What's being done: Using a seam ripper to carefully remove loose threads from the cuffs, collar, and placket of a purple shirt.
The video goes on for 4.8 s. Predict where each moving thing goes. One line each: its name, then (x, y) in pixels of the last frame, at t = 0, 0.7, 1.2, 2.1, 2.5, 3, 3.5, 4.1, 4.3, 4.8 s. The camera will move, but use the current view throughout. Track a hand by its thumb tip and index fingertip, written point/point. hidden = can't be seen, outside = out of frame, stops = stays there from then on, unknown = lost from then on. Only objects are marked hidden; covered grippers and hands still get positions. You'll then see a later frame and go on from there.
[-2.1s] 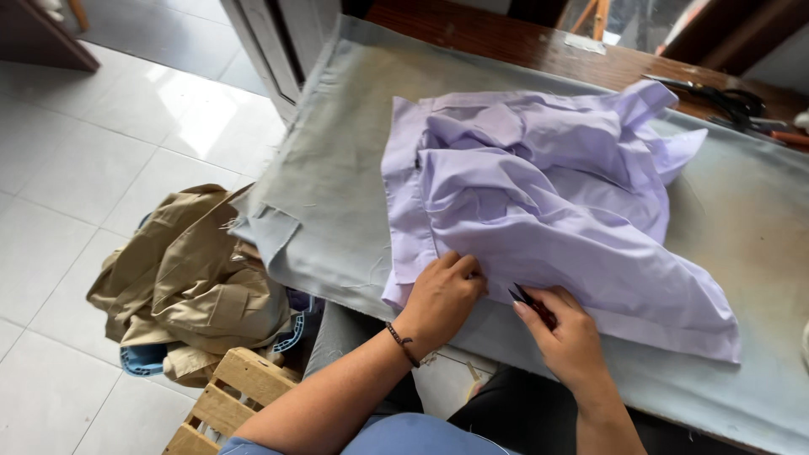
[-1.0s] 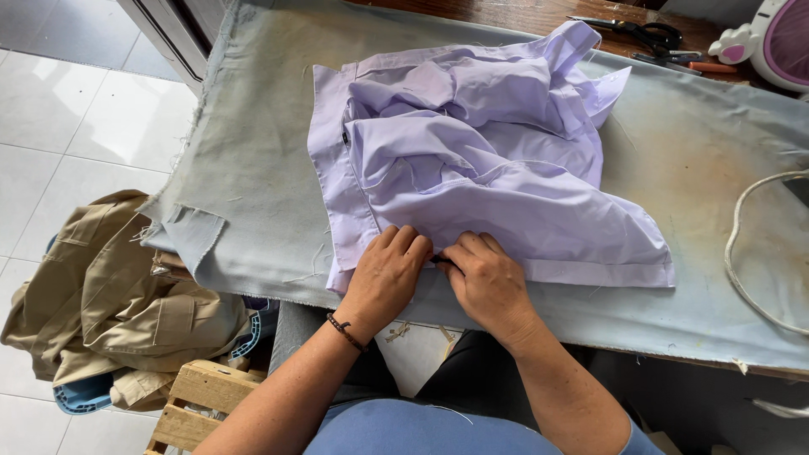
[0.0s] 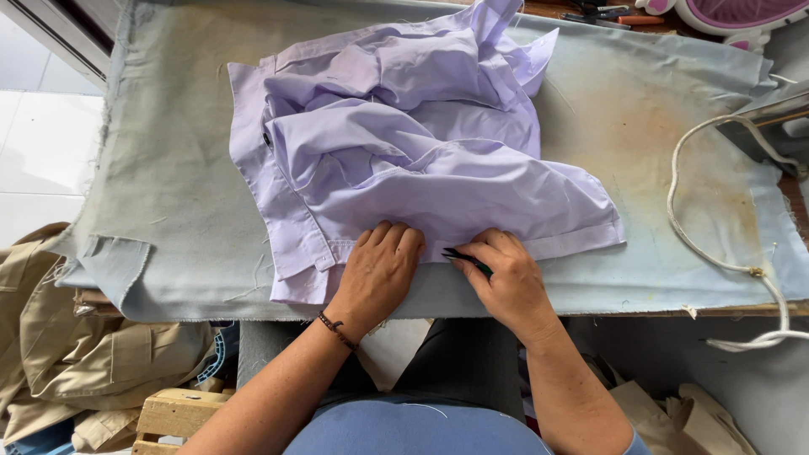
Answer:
small black thread snips: (468, 260) (462, 258) (429, 257) (528, 266) (542, 270) (533, 271) (530, 269) (507, 268) (487, 266) (546, 268)
left hand: (419, 246)/(413, 252) (421, 250)/(417, 258) (385, 222)/(386, 225) (466, 262)/(468, 259) (498, 258)/(492, 254) (501, 250)/(500, 252) (502, 246)/(490, 253) (462, 216)/(466, 224) (454, 212)/(457, 219) (501, 268)/(521, 252)
right hand: (457, 261)/(458, 253) (454, 258)/(460, 253) (421, 262)/(424, 251) (504, 262)/(511, 253) (528, 268)/(536, 257) (523, 269)/(532, 262) (522, 266)/(530, 261) (496, 268)/(505, 263) (480, 268)/(488, 262) (532, 260)/(540, 246)

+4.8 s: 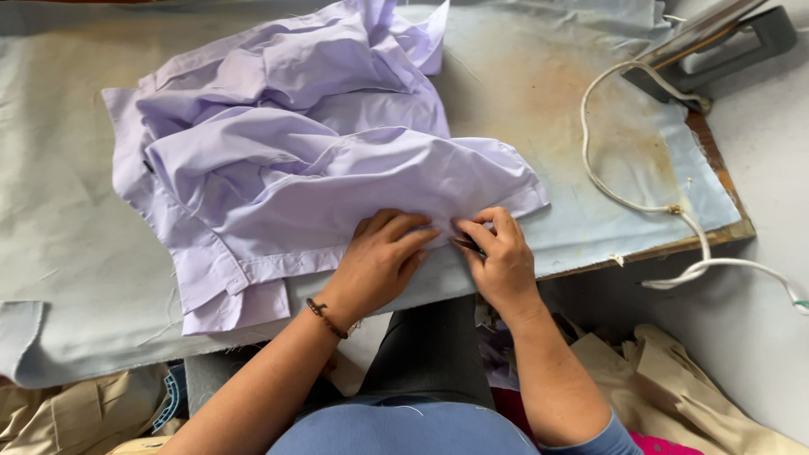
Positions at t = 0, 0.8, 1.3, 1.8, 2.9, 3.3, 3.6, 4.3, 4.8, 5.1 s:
light purple shirt: (310, 161) (308, 167) (309, 165) (310, 163) (310, 161) (309, 159) (307, 159) (307, 163) (308, 178) (296, 189)
small black thread snips: (470, 245) (513, 232) (502, 233) (500, 234) (480, 243) (449, 246) hidden hidden hidden (416, 234)
left hand: (423, 254)/(437, 235) (473, 225)/(467, 227) (477, 219)/(468, 222) (470, 223)/(467, 228) (462, 197)/(458, 199) (453, 194)/(451, 198) (435, 230)/(444, 211) (407, 271)/(407, 250) (367, 280)/(361, 283) (335, 281)/(337, 272)
right hand: (456, 240)/(461, 225) (504, 231)/(513, 222) (497, 233)/(501, 225) (493, 233)/(499, 227) (471, 240)/(476, 235) (444, 247)/(449, 244) (455, 242)/(482, 219) (438, 287)/(441, 287) (409, 273)/(395, 262) (390, 226)/(391, 220)

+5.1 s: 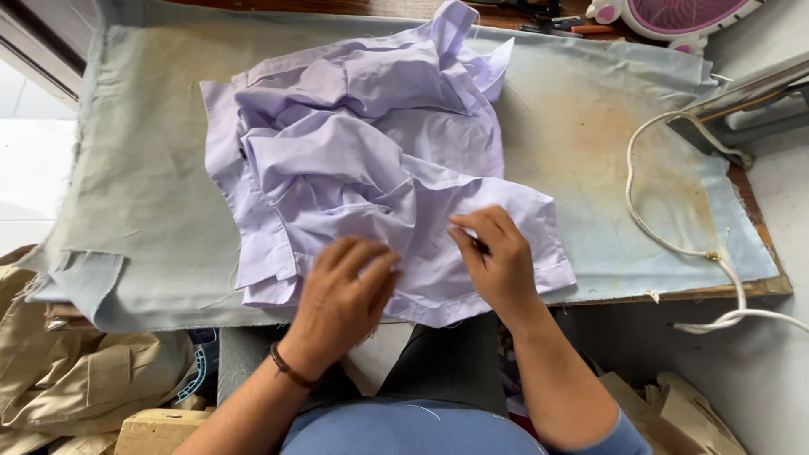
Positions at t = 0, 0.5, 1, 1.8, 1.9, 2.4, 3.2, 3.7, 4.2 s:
small black thread snips: (473, 239) (479, 236) (400, 221) (391, 222) (399, 216) (393, 228) hidden hidden (423, 204)
left hand: (396, 271)/(400, 263) (348, 269)/(341, 265) (354, 275)/(350, 231) (350, 278)/(352, 251) (350, 278)/(352, 252) (353, 280)/(354, 253) (388, 283)/(386, 253) (389, 285)/(384, 265) (395, 317)/(391, 301)
right hand: (450, 229)/(452, 223) (462, 232)/(464, 215) (383, 227)/(379, 217) (379, 223)/(384, 222) (379, 226)/(383, 221) (376, 231)/(382, 231) (485, 237)/(476, 238) (611, 224)/(604, 240) (400, 208)/(396, 188)

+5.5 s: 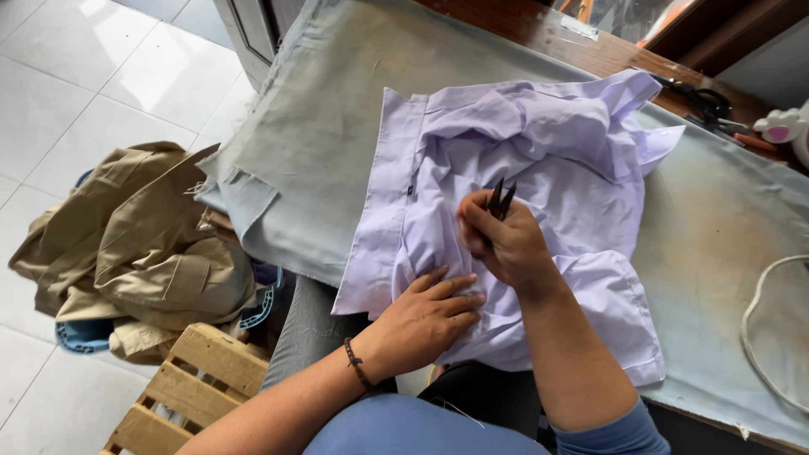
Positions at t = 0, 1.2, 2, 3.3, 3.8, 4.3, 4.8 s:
light purple shirt: (518, 221) (505, 294) (532, 303) (584, 309) (568, 313) (600, 308) (597, 303)
small black thread snips: (499, 205) hidden (560, 232) (513, 281) (568, 258) (530, 314) (533, 317)
left hand: (468, 327)/(477, 320) (418, 206)/(392, 172) (471, 250)/(463, 249) (472, 279)/(477, 275) (483, 298)/(475, 288) (482, 305)/(492, 306) (477, 319)/(492, 319)
right hand: (467, 206)/(463, 213) (516, 236)/(508, 220) (530, 218)/(538, 210) (507, 278)/(509, 269) (544, 248)/(543, 232) (513, 313)/(511, 303) (522, 313)/(522, 310)

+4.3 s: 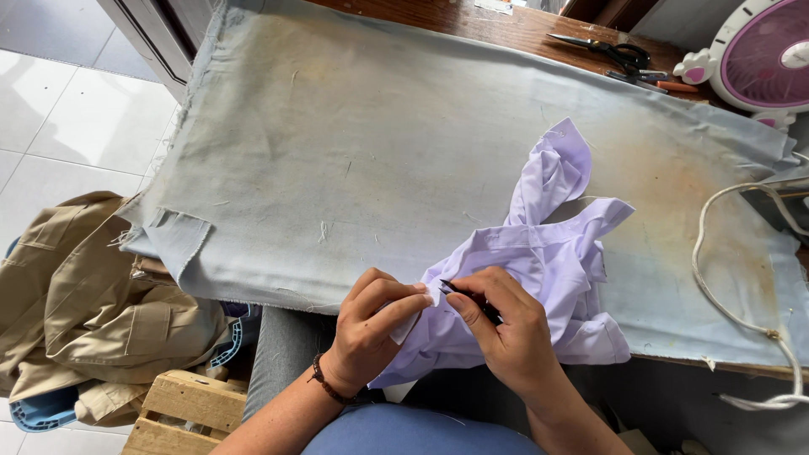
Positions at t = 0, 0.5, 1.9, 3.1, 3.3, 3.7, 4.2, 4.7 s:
small black thread snips: (469, 297) (472, 300) (468, 312) (499, 311) (474, 319) (454, 315) (460, 319) (477, 308)
left hand: (421, 298)/(429, 297) (420, 313)/(434, 310) (421, 319)/(426, 324) (422, 319)/(426, 325) (429, 317)/(436, 321) (427, 322)/(437, 323) stops
right hand: (452, 300)/(450, 290) (460, 298)/(460, 295) (452, 314)/(459, 307) (474, 305)/(463, 270) (460, 325)/(462, 309) (456, 319)/(458, 307) (446, 323)/(452, 312) (458, 307)/(467, 305)

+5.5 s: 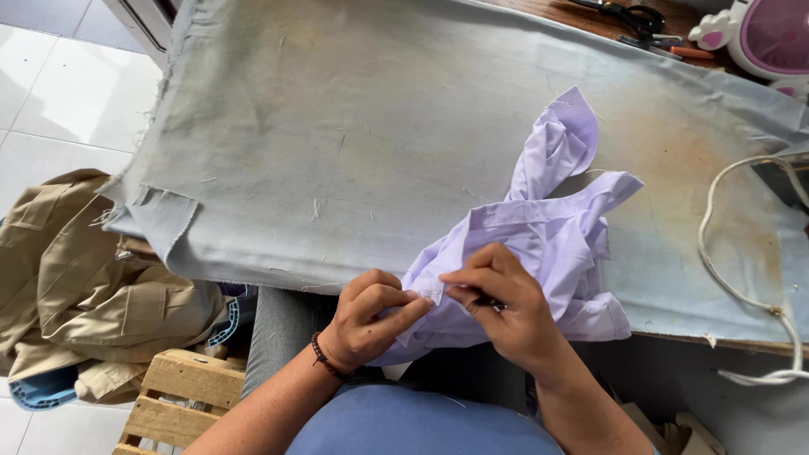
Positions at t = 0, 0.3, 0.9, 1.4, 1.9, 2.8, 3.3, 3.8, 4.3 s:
light purple shirt: (528, 248) (525, 250) (525, 249) (525, 252) (525, 255) (525, 258) (527, 255) (528, 258) (494, 281)
small black thread snips: (482, 298) (459, 309) (483, 292) (461, 297) (486, 296) (441, 269) (446, 269) (467, 265) (486, 243)
left hand: (416, 299)/(430, 303) (416, 294)/(430, 302) (420, 297)/(430, 296) (422, 300)/(432, 299) (430, 288)/(433, 288) (418, 270)/(420, 269) (423, 269)/(427, 267) (427, 268)/(431, 270) (362, 243)/(366, 238)
right hand: (446, 287)/(441, 276) (448, 275)/(444, 288) (466, 296)/(465, 273) (454, 297)/(455, 289) (441, 287)/(439, 281) (442, 274)/(449, 257) (447, 273)/(456, 258) (451, 260)/(455, 251) (449, 242)/(453, 249)

